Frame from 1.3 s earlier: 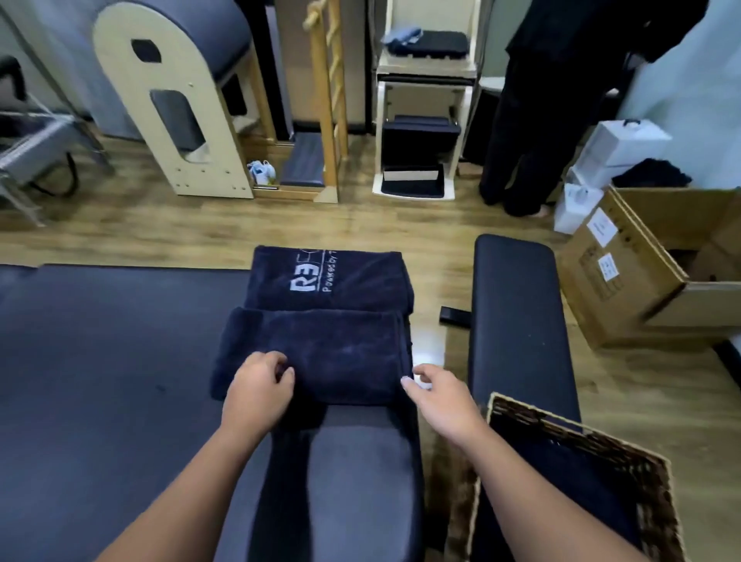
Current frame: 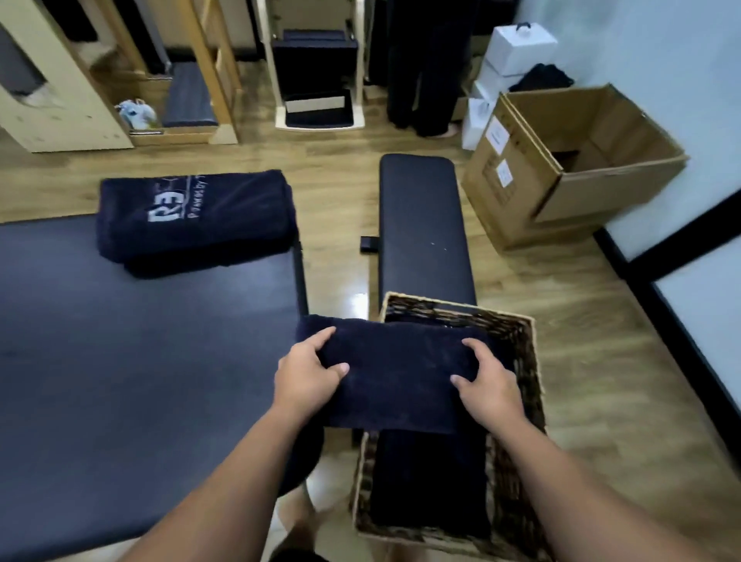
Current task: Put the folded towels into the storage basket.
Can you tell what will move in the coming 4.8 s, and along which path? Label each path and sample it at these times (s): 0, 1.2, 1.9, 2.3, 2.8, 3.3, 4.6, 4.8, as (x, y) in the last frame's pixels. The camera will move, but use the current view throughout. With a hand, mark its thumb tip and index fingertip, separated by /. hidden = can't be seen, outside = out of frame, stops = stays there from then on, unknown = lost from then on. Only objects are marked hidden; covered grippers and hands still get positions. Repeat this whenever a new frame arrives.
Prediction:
plain navy folded towel: (401, 374) (444, 438) (446, 414) stops
navy folded towel with white logo: (195, 217) (195, 217) (195, 217) (195, 217) (205, 215) (216, 225) (452, 476) (454, 479)
left hand: (346, 365)/(333, 324) (417, 462)/(405, 394) (414, 407)/(408, 403) (262, 315)/(260, 326) (160, 208)/(129, 190) (175, 221)/(137, 199) (404, 478)/(399, 427) (404, 483)/(398, 436)
right hand: (451, 377)/(464, 340) (459, 452)/(494, 412) (451, 414)/(458, 408) (341, 294)/(342, 300) (245, 196)/(266, 179) (250, 212)/(273, 180) (502, 486)/(530, 445) (517, 503)/(521, 468)

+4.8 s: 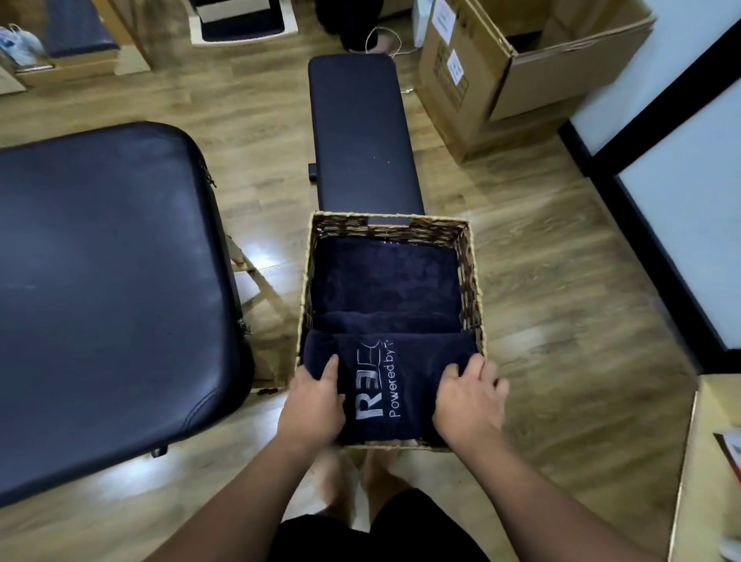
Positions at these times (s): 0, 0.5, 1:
left hand: (338, 396)/(331, 354) (344, 395)/(354, 341) (337, 423)/(333, 384)
right hand: (450, 398)/(456, 366) (413, 417)/(429, 347) (425, 428)/(432, 389)

